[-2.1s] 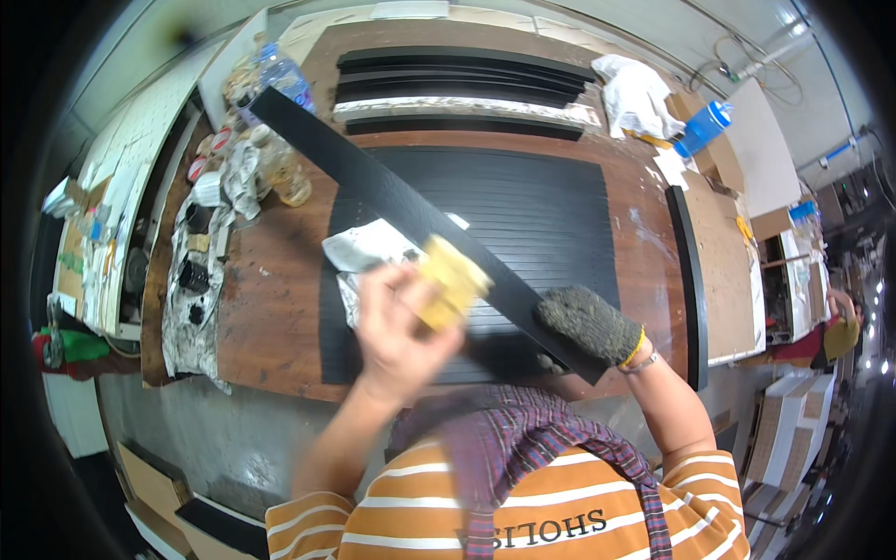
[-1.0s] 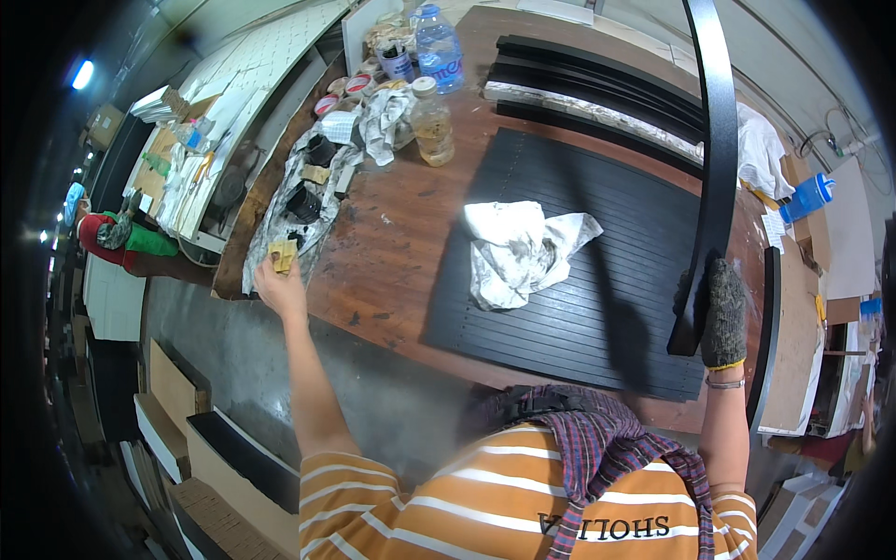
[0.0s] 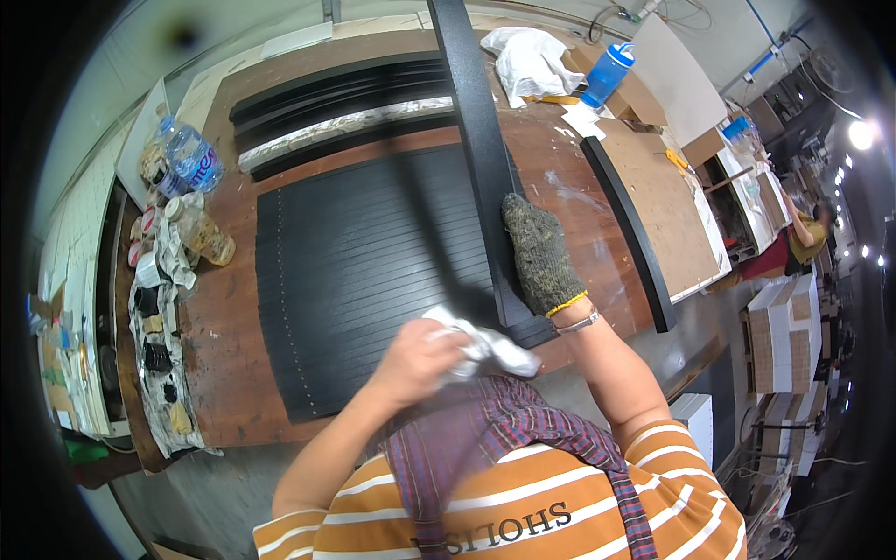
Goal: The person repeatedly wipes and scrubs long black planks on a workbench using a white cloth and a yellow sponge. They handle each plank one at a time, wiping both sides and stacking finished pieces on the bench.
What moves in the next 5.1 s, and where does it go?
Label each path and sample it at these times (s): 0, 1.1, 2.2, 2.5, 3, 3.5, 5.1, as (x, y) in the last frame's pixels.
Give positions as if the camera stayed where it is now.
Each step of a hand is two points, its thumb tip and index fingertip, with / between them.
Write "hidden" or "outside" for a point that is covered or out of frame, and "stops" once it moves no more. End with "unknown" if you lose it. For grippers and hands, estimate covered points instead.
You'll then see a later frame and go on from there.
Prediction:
stained white cloth: (479, 350) (211, 189) (420, 275) (188, 246) (297, 187) (492, 344) (355, 270)
long black plank: (480, 140) (382, 266) (438, 291) (453, 279) (454, 302) (528, 156) (370, 142)
left hand: (441, 349)/(466, 342) (207, 217)/(213, 206) (413, 308)/(403, 273) (202, 229)/(210, 229) (280, 197)/(274, 180) (451, 357)/(470, 340) (365, 315)/(354, 294)
right hand: (512, 237)/(498, 206) (534, 360)/(530, 354) (515, 376)/(525, 345) (536, 377)/(525, 337) (538, 381)/(526, 367) (550, 115)/(524, 117) (395, 144)/(402, 134)

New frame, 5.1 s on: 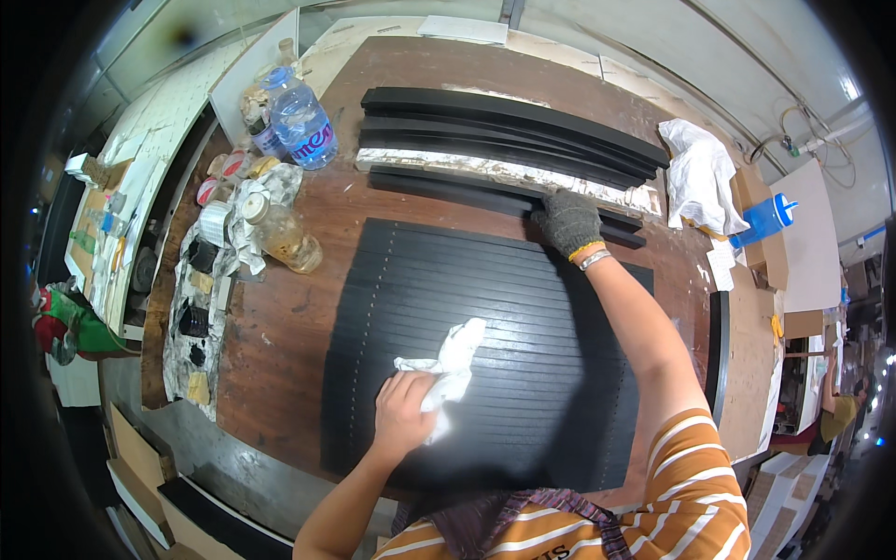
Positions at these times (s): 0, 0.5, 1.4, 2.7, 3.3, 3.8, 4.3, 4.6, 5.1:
stained white cloth: (445, 371) (448, 366) (388, 277) (568, 462) (581, 426) (571, 452) (501, 475) (520, 492) (510, 478)
long black plank: (504, 248) (508, 235) (536, 401) (691, 413) (711, 427) (704, 443) (672, 433) (680, 426) (696, 420)
left hand: (433, 400)/(431, 378) (434, 397)/(434, 376) (401, 304)/(420, 279) (566, 478)/(565, 462) (525, 441)/(570, 420) (563, 484)/(581, 438) (496, 480)/(497, 454) (495, 491)/(522, 488) (474, 484)/(510, 469)
right hand: (537, 217)/(548, 206) (550, 229)/(561, 230) (588, 491)/(618, 453) (786, 377)/(767, 360) (781, 396)/(764, 393) (776, 408)/(757, 403) (779, 418)/(767, 412) (727, 395)/(706, 387) (756, 390)/(745, 365)

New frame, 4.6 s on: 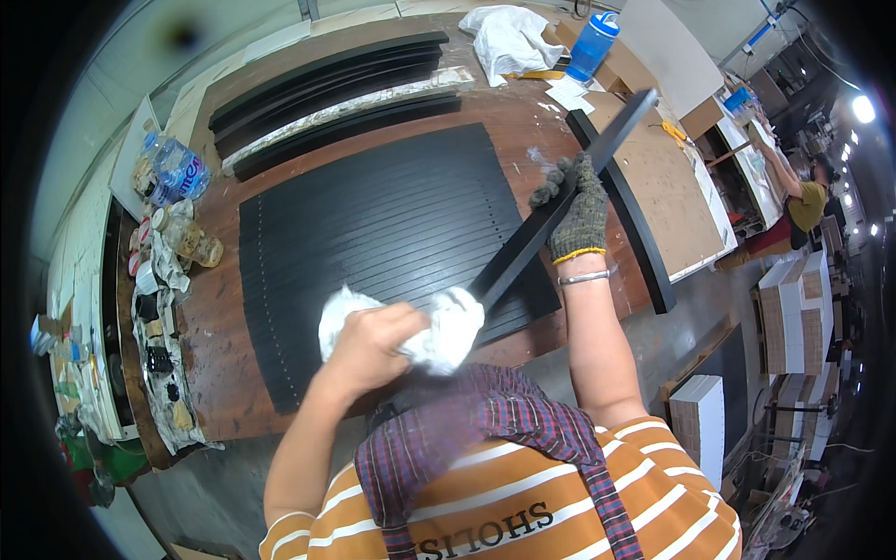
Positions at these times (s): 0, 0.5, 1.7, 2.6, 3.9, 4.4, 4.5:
stained white cloth: (420, 329) (413, 326) (260, 248) (291, 295) (393, 213) (326, 237) (428, 262)
long black plank: (560, 207) (552, 180) (414, 315) (351, 150) (385, 225) (442, 263) (426, 273)
left hand: (398, 339)/(415, 320) (384, 347)/(404, 314) (254, 248)/(251, 242) (294, 302)/(283, 303) (393, 260)/(387, 231) (338, 275)/(353, 234) (413, 301)/(443, 280)
right hand: (589, 157)/(561, 161) (598, 124)/(572, 114) (479, 360)/(473, 348) (360, 146)/(355, 140) (441, 244)/(440, 212) (509, 320)/(521, 291) (496, 328)/(505, 300)

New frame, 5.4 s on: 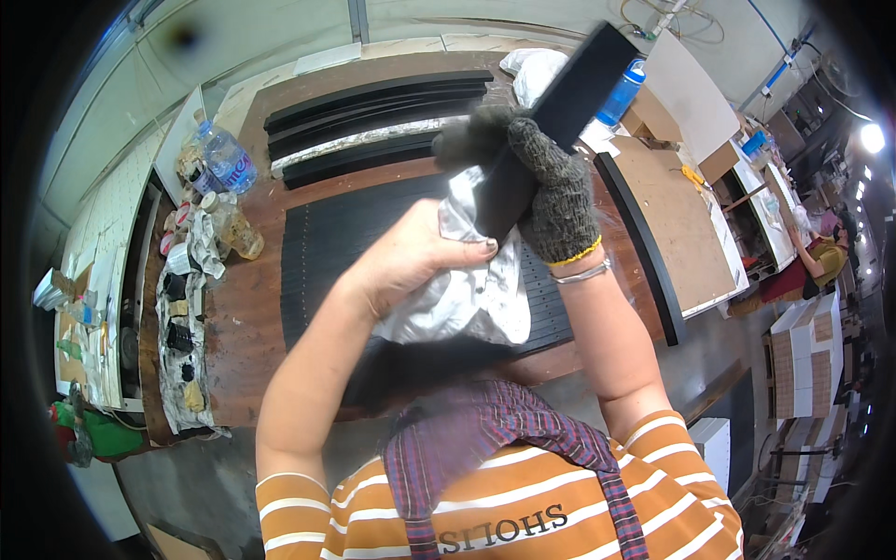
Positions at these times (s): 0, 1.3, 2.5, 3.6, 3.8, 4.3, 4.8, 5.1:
stained white cloth: (462, 287) (451, 318) (400, 313) (454, 254) (296, 221) (361, 211) (473, 197) (464, 271)
long black plank: (539, 147) (549, 218) (385, 169) (388, 163) stops
long black plank: hidden hidden (400, 202) (431, 263) (446, 286) (464, 284) (416, 120) (502, 153)
left hand: (478, 258)/(478, 240) (451, 338)/(446, 316) (405, 319)/(385, 303) (442, 276)/(462, 252) (304, 233)/(303, 208) (366, 240)/(369, 213) (427, 184)/(446, 183) (482, 219)/(484, 219)
right hand: (526, 129)/(496, 118) (549, 189)/(543, 195) (417, 165)/(420, 161) (498, 299)/(496, 262) (547, 342)/(551, 306) (528, 352)/(541, 316) (470, 281)/(484, 245) (549, 174)/(539, 152)

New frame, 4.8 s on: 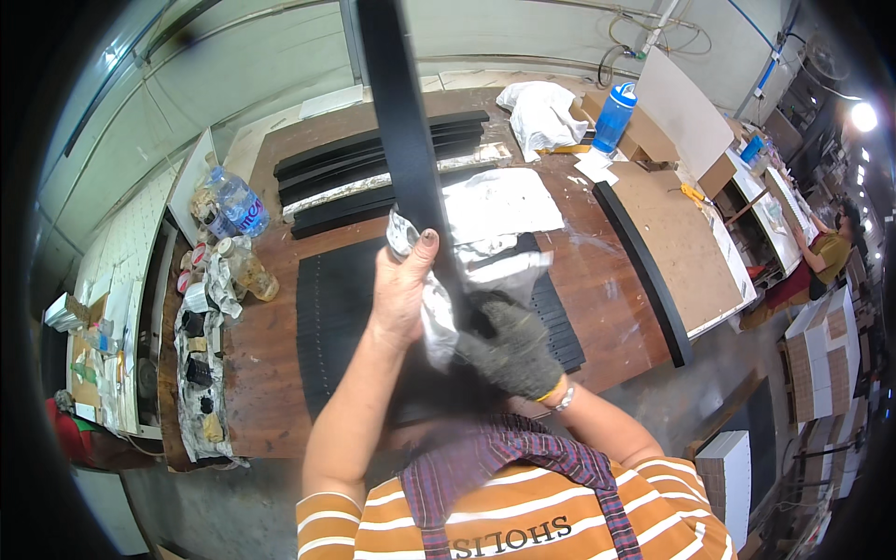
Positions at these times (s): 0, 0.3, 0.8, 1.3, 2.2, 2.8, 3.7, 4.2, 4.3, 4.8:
stained white cloth: (469, 245) (464, 314) (472, 335) (395, 281) (434, 342) (420, 343) (399, 329) (328, 293) (299, 285) (323, 299)
long black plank: (413, 175) (494, 202) (530, 232) (544, 239) (491, 198) (398, 221) (391, 214) stops
long black plank: hidden hidden hidden hidden hidden (406, 248) (432, 230) (464, 330) (473, 333) (466, 348)
left hand: (426, 236)/(444, 232) (479, 266)/(481, 264) (482, 348)/(484, 333) (404, 297)/(409, 281) (435, 365)/(422, 361) (422, 366)/(406, 364) (400, 344)/(390, 330) (319, 291)/(314, 264) (299, 298)/(286, 262) (319, 286)/(325, 283)
right hand: (471, 323)/(483, 288) (536, 220)/(528, 198) (549, 181)/(533, 182) (584, 176)/(571, 180) (489, 232)/(491, 220) (406, 223)/(409, 217) (442, 220)/(458, 214) (534, 360)/(537, 329) (537, 368)/(542, 334) (526, 392)/(537, 367)

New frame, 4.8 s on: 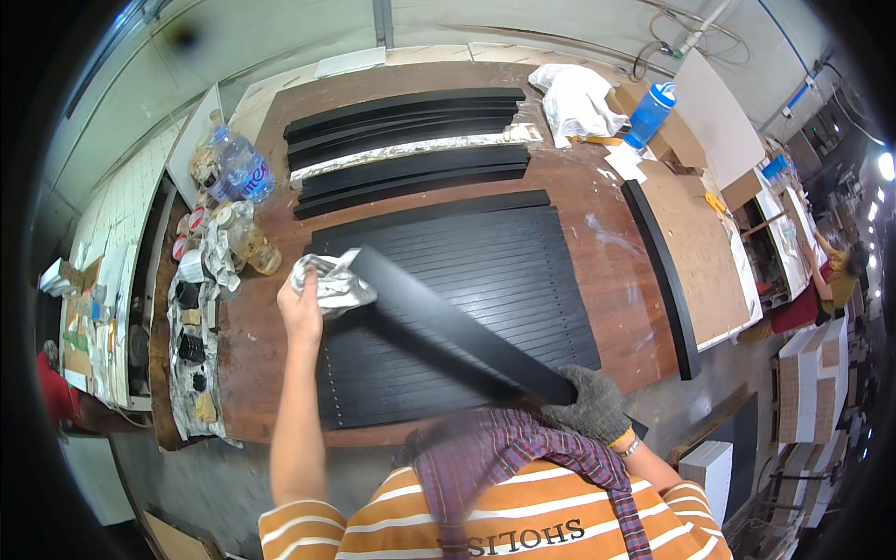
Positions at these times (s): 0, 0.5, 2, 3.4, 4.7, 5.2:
stained white cloth: (332, 281) (469, 264) (483, 312) (419, 381) (418, 381) (403, 350)
long black plank: (483, 344) (437, 202) (677, 256) (431, 194) (412, 192) (412, 192)
long black plank: (431, 214) (431, 214) (431, 214) (431, 214) (420, 203) (472, 215)
left hand: (329, 267)/(335, 263) (465, 222)/(457, 214) (483, 330)/(483, 310) (435, 359)/(424, 357) (438, 356)/(426, 353) (402, 306)/(375, 283)
right hand: (544, 399)/(557, 373) (563, 257)/(569, 232) (681, 241)/(664, 234) (435, 198)/(444, 191) (459, 221)/(457, 204) (502, 249)/(500, 216)

